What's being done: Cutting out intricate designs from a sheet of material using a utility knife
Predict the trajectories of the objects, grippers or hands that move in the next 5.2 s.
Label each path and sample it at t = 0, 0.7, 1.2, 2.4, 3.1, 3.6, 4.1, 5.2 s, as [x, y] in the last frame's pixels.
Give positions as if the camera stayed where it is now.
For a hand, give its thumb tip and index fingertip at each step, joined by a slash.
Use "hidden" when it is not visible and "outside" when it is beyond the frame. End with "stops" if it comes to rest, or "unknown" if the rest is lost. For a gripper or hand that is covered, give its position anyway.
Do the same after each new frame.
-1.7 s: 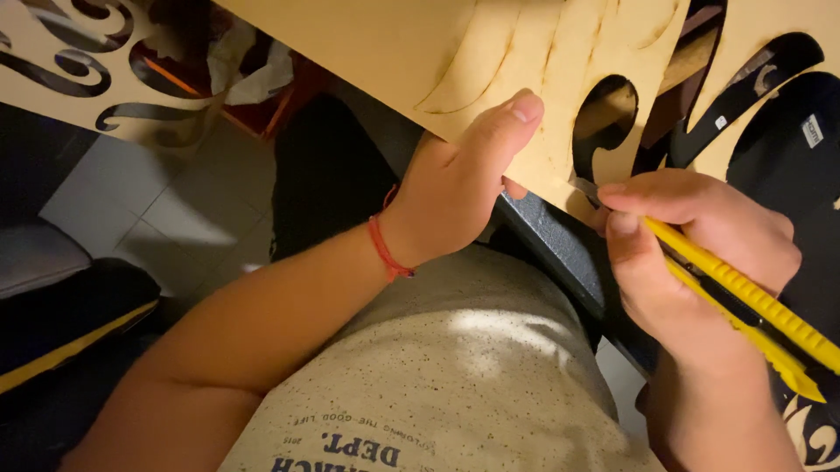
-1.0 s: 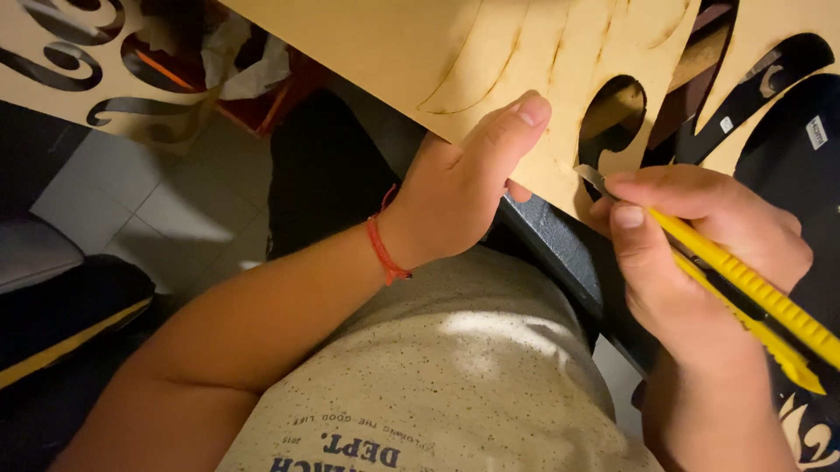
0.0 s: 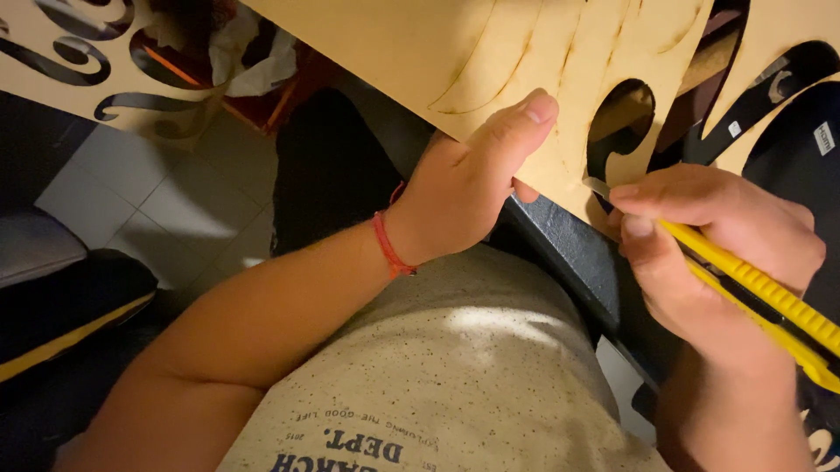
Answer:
yellow utility knife: [739, 282] [742, 233] [724, 228] [706, 254] [713, 254] [715, 251] [722, 251] [718, 245]
large tan sheet with partly cut designs: [564, 63] [563, 58] [555, 64] [546, 67] [553, 69] [553, 71] [554, 72] [541, 82]
left hand: [536, 106]/[566, 117] [540, 110]/[554, 110] [538, 120]/[514, 166] [534, 114]/[520, 160] [533, 109]/[557, 120] [527, 108]/[546, 146] [527, 106]/[560, 85] [524, 114]/[514, 165]
right hand: [629, 205]/[625, 208] [634, 167]/[632, 160] [621, 160]/[625, 150] [610, 166]/[615, 158] [615, 175]/[612, 168] [609, 192]/[612, 182] [615, 207]/[614, 192] [617, 212]/[615, 195]

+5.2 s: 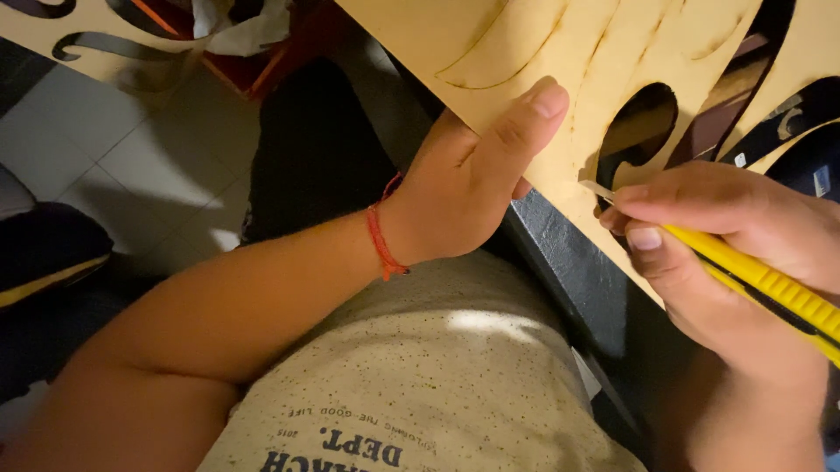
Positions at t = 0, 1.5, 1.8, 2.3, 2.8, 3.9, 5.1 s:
yellow utility knife: [738, 273] outside [796, 221] [757, 218] [747, 224] [735, 244] [728, 273]
large tan sheet with partly cut designs: [577, 63] outside outside outside outside outside [594, 21]
left hand: [554, 97]/[528, 157] [554, 97]/[529, 147] [558, 66]/[537, 96] [550, 59]/[558, 102] [550, 49]/[568, 97] [546, 53]/[592, 45] [549, 59]/[564, 32]
right hand: [631, 224]/[630, 205] [810, 219]/[782, 195] [693, 105]/[681, 100] [665, 88]/[662, 90] [662, 94]/[654, 93] [647, 120]/[634, 125] [628, 157]/[621, 155]

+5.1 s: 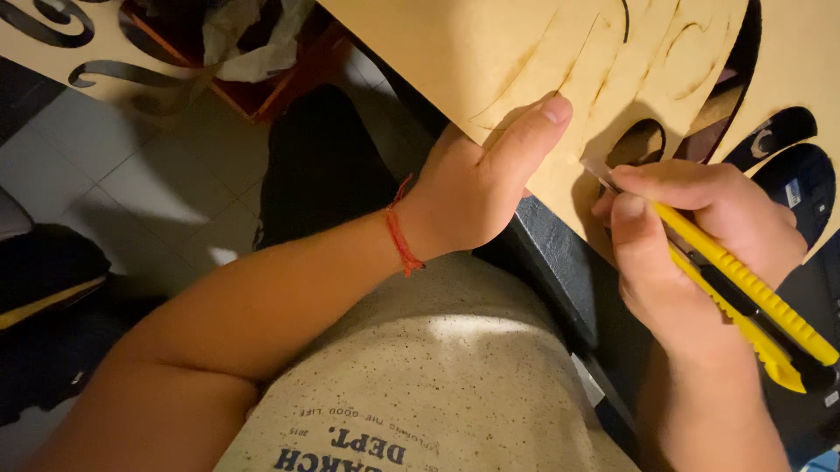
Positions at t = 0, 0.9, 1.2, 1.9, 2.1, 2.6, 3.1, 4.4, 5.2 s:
yellow utility knife: [715, 275] [717, 288] [719, 296] [630, 326] [623, 327] [621, 330] [623, 331] [824, 19] [811, 12]
large tan sheet with partly cut designs: [597, 72] [597, 83] [594, 83] [630, 52] [628, 59] [619, 24] outside outside outside
left hand: [562, 103]/[571, 78] [558, 104]/[537, 148] [550, 113]/[564, 127] [589, 158]/[545, 193] [589, 160]/[591, 157] [578, 159]/[578, 167] [578, 166]/[561, 180] [558, 128]/[581, 95] [562, 118]/[589, 82]
right hand: [629, 180]/[621, 177] [615, 213]/[615, 209] [619, 223]/[622, 224] [586, 262]/[611, 253] [594, 238]/[609, 251] [598, 236]/[611, 256] [596, 250]/[616, 255] [663, 32]/outside [664, 28]/[653, 8]

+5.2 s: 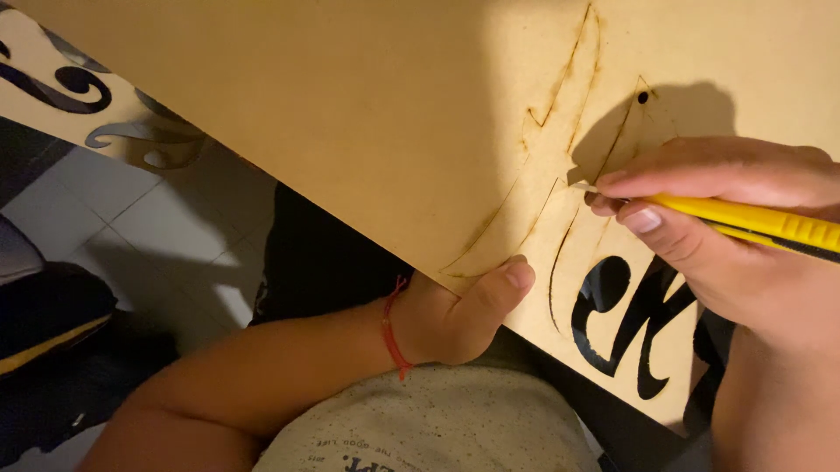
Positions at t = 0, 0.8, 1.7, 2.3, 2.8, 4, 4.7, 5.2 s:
yellow utility knife: [735, 220] [738, 242] [736, 280] [740, 264] outside outside outside outside
large tan sheet with partly cut designs: [518, 131] [521, 133] [523, 132] [523, 137] [519, 132] [584, 106] [630, 111] [600, 120]
left hand: [528, 270]/[556, 226] [521, 269]/[540, 218] [522, 266]/[538, 224] [523, 269]/[545, 222] [523, 270]/[541, 227] [562, 290]/[606, 303] [562, 246]/[522, 234] outside
right hand: [614, 207]/[605, 185] [618, 205]/[602, 199] [615, 211]/[615, 205] [657, 212]/[648, 205] [813, 188]/[802, 126] [833, 128]/[785, 98] [709, 84]/[719, 63] [712, 95]/[731, 77]

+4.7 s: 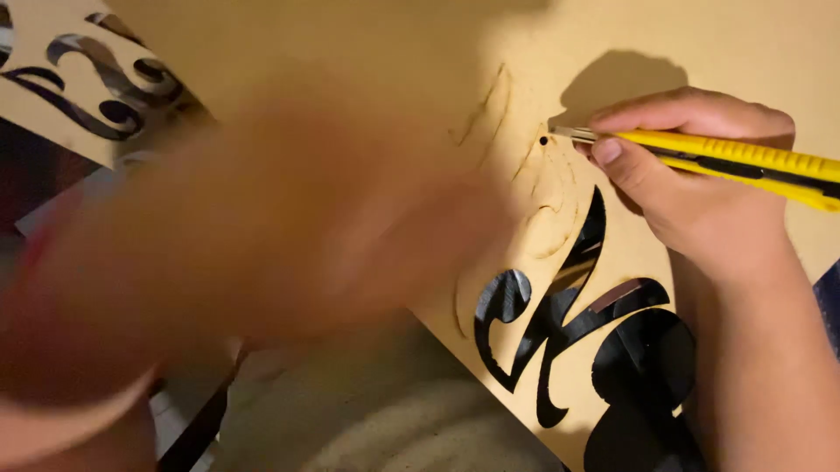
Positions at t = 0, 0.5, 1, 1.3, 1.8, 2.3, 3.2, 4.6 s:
yellow utility knife: [715, 157] [705, 175] [699, 170] [696, 171] [697, 164] [698, 180] [688, 178] [707, 200]
left hand: [471, 250]/[449, 242] [589, 67]/outside [600, 74]/[614, 8] [596, 70]/[597, 30] [593, 66]/[583, 32] [592, 68]/[580, 43] [598, 69]/[580, 37] [601, 63]/[577, 22]
right hand: [593, 137]/[602, 124] [595, 146]/[610, 135] [601, 141]/[612, 137] [600, 141]/[614, 134] [603, 134]/[613, 131] [607, 145]/[616, 145] [601, 139]/[612, 144] [607, 157]/[617, 160]

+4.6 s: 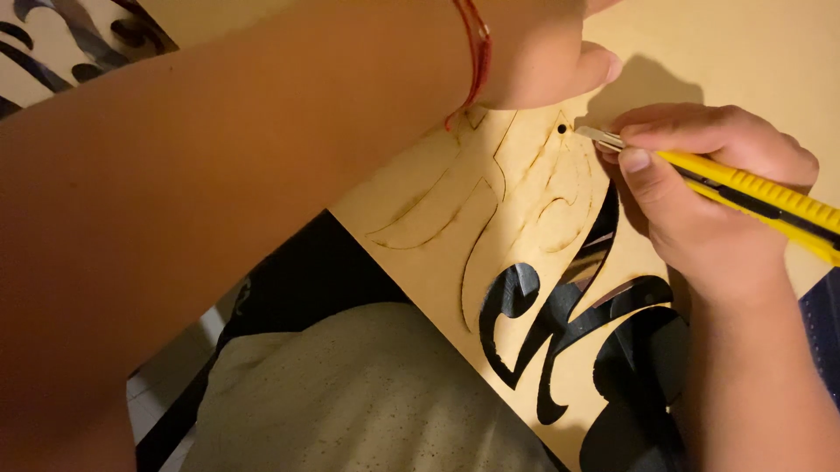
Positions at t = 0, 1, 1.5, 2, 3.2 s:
yellow utility knife: [724, 187] [719, 197] [732, 192] [728, 188] [739, 211]
left hand: [613, 45]/[589, 1] [604, 45]/[566, 37] [592, 54]/[552, 45] [593, 49]/[552, 41] [600, 52]/[553, 66]
right hand: [622, 140]/[631, 144] [623, 147]/[634, 150] [628, 142]/[640, 136] [616, 142]/[629, 143] [640, 154]/[652, 157]

